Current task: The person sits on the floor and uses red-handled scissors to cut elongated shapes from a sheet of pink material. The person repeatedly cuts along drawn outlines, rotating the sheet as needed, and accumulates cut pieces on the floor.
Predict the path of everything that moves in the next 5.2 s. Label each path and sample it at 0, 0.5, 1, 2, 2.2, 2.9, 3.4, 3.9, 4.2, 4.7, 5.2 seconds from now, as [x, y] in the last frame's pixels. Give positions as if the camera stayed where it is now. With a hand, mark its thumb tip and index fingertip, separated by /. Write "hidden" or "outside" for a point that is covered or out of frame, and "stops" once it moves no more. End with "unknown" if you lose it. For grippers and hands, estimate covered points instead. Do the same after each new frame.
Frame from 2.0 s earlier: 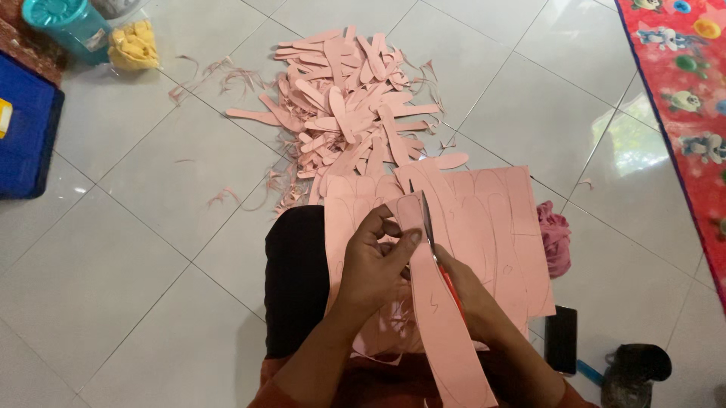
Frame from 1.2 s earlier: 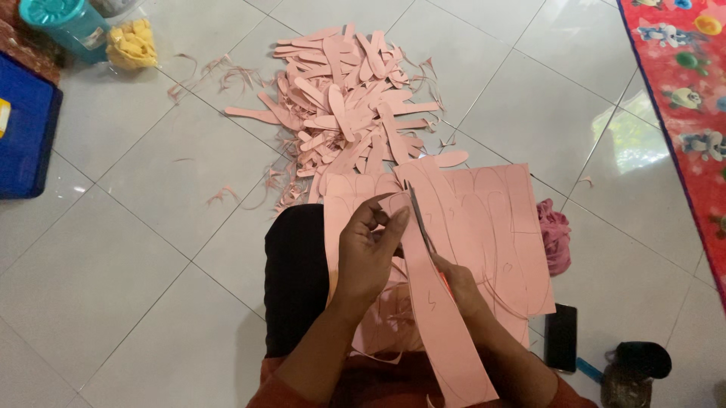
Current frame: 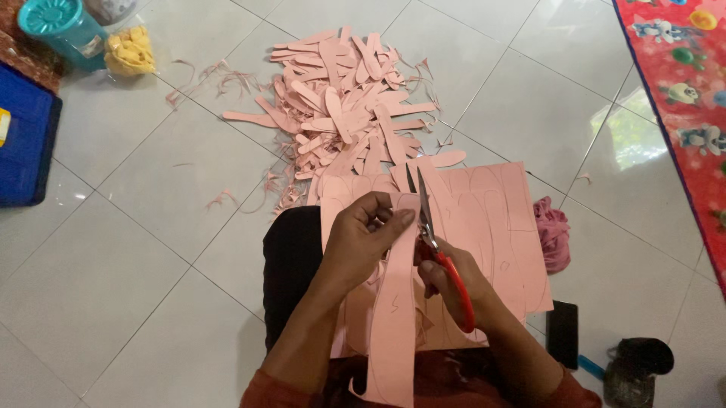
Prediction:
red-handled scissors: [432, 244] [435, 244] [437, 246] [436, 246] [438, 246] [435, 253] [427, 254] [435, 257] [435, 257] [431, 258] [428, 258]
narrow pink paddle-shaped strip: [396, 301] [397, 308] [382, 307] [336, 253] [333, 257] [314, 236] [304, 202] [317, 196] [317, 193] [325, 169] [334, 160]
left hand: [407, 216]/[401, 218] [413, 225]/[396, 233] [413, 225]/[408, 222] [404, 218]/[408, 207] [406, 223]/[412, 213] [390, 217]/[395, 200] [396, 213]/[385, 191] [410, 223]/[397, 196] [409, 221]/[396, 192] [403, 232]/[381, 180] [398, 229]/[380, 181]
right hand: [425, 263]/[420, 267] [434, 255]/[415, 264] [442, 260]/[416, 265] [436, 252]/[406, 252] [441, 257]/[405, 250] [441, 262]/[418, 276] [423, 267]/[412, 280] [437, 264]/[407, 253] [437, 268]/[415, 273] [431, 280]/[433, 283] [426, 276]/[437, 290]

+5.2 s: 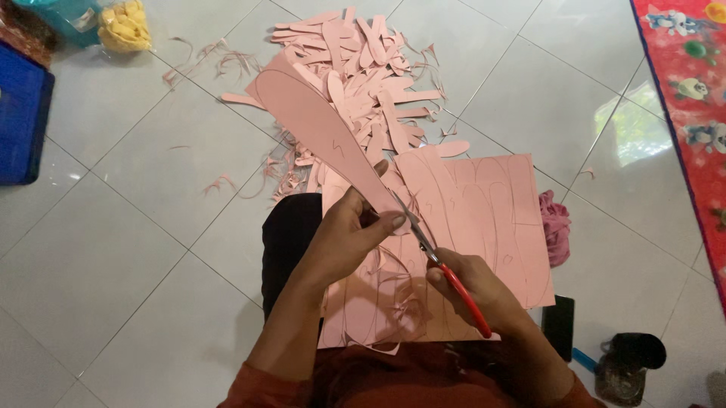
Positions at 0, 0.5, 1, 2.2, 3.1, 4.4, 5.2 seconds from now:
red-handled scissors: [429, 249] [438, 249] [434, 248] [431, 249] [438, 252] [451, 244] [440, 249]
narrow pink paddle-shaped strip: [336, 146] [377, 133] [372, 130] [374, 155] [393, 179] [422, 203] [415, 229]
left hand: [400, 219]/[382, 170] [414, 215]/[403, 191] [410, 208]/[399, 180] [387, 190]/[376, 165] [406, 210]/[394, 185] [430, 230]/[421, 204] [402, 208]/[392, 182]
right hand: [426, 267]/[437, 281] [425, 266]/[418, 260] [428, 259]/[433, 275] [421, 269]/[423, 269] [431, 273]/[430, 253] [423, 285]/[423, 241] [427, 261]/[421, 254]

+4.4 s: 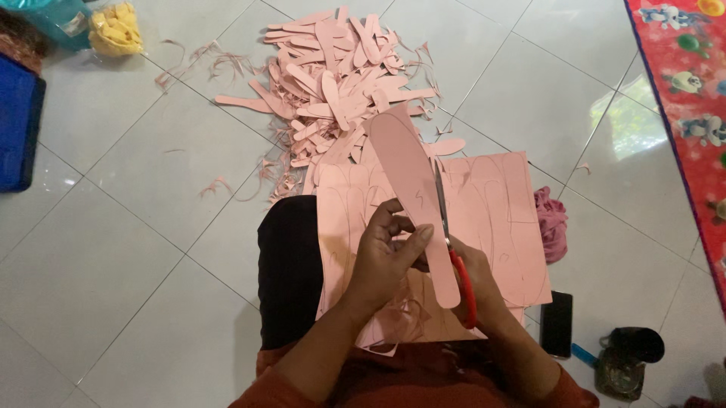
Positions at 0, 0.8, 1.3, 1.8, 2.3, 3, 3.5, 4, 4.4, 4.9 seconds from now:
narrow pink paddle-shaped strip: [417, 203] [411, 229] [417, 241] [410, 253] [408, 255] [406, 271] [401, 276] [394, 278] [385, 283] [366, 270]
left hand: [427, 229]/[417, 204] [398, 208]/[388, 183] [407, 215]/[397, 187] [409, 212]/[407, 199] [408, 213]/[409, 203] [413, 217]/[412, 201] [414, 219]/[414, 202] [415, 225]/[416, 208] [416, 232]/[420, 212] [387, 214]/[405, 203]
right hand: [421, 285]/[419, 241] [424, 260]/[418, 254] [423, 262]/[416, 241] [424, 269]/[417, 251] [428, 265]/[428, 268] [429, 265]/[420, 250] [430, 257]/[424, 266] [439, 260]/[425, 256] [438, 261]/[439, 266] [448, 252]/[442, 269]

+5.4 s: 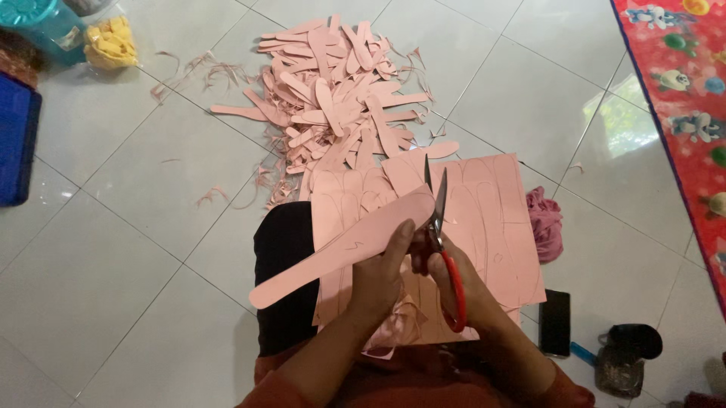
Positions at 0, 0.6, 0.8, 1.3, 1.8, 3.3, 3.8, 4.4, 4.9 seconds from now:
red-handled scissors: [437, 240] [438, 246] [435, 247] [425, 251] [430, 252] [424, 251] [422, 248] [424, 256] [426, 255]
narrow pink paddle-shaped strip: [351, 246] [337, 231] [328, 214] [322, 178] [331, 189] [355, 170] [355, 173] [379, 190] [378, 188]
left hand: [408, 230]/[420, 235] [396, 226]/[400, 220] [386, 222]/[393, 221] [386, 214]/[382, 207] [398, 220]/[387, 210] [397, 223]/[389, 213] [375, 210]/[381, 205] [391, 228]/[380, 193] [391, 228]/[378, 194]
right hand: [434, 257]/[406, 239] [440, 257]/[418, 262] [431, 259]/[422, 271] [420, 265]/[418, 280] [427, 263]/[411, 267] [418, 265]/[412, 269] [418, 262]/[408, 270] [419, 270]/[410, 262] [419, 262]/[418, 282]

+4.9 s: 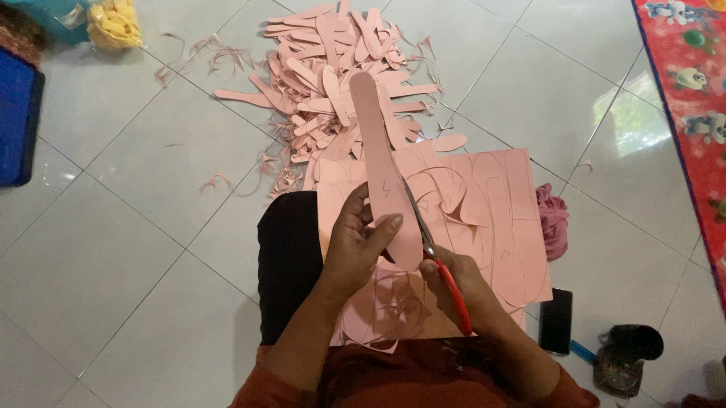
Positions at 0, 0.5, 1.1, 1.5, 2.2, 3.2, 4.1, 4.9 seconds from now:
red-handled scissors: [430, 249] [434, 248] [437, 249] [433, 254] [433, 256] [433, 235] [452, 241] [445, 124]
narrow pink paddle-shaped strip: [385, 180] [399, 207] [403, 210] [405, 234] [402, 237] [421, 259] [406, 227] [342, 120]
left hand: [396, 221]/[383, 186] [399, 215]/[385, 182] [401, 219]/[388, 190] [403, 222]/[388, 185] [392, 208]/[381, 179] [413, 226]/[402, 196] [393, 197]/[376, 175] [401, 226]/[401, 204]
right hand: [423, 256]/[420, 276] [422, 270]/[414, 242] [435, 261]/[435, 259] [431, 266]/[421, 251] [418, 269]/[410, 254] [416, 271]/[413, 251] [435, 267]/[442, 270] [428, 143]/[452, 151]

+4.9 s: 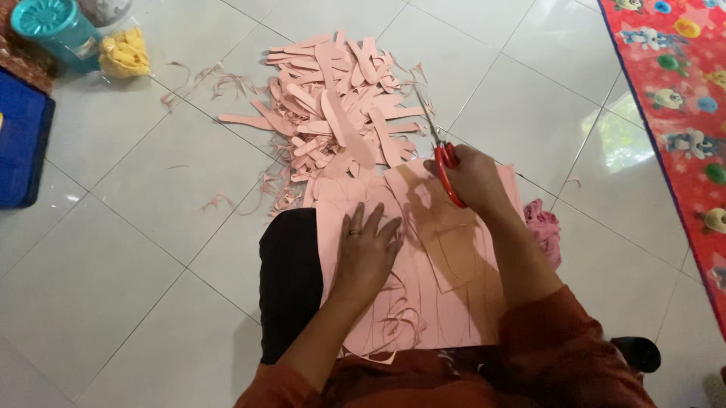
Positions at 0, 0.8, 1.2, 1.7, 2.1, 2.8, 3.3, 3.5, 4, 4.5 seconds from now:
red-handled scissors: [438, 144] [485, 105] [592, 89] [446, 244] [430, 275] [434, 270] [437, 275] stops
wide pink piece with two drawn outlines: [440, 227] [447, 193] [455, 177] [345, 113] [374, 119] [338, 183] [344, 197] [347, 196] [348, 157] [367, 153]
left hand: [398, 241]/[397, 219] [427, 290]/[418, 272] [411, 237]/[372, 199] [368, 182]/[364, 155] [396, 204]/[376, 171] [403, 220]/[380, 201] [408, 223]/[387, 208] [410, 222]/[389, 205] [401, 216]/[380, 194] [414, 224]/[396, 195]
right hand: [422, 161]/[445, 169] [435, 141]/[466, 126] [490, 134]/[525, 117] [444, 279]/[429, 254] [426, 313]/[410, 280] [428, 309]/[408, 273] [432, 306]/[414, 288] [437, 306]/[416, 288] [439, 305]/[426, 297] [452, 303]/[415, 281]

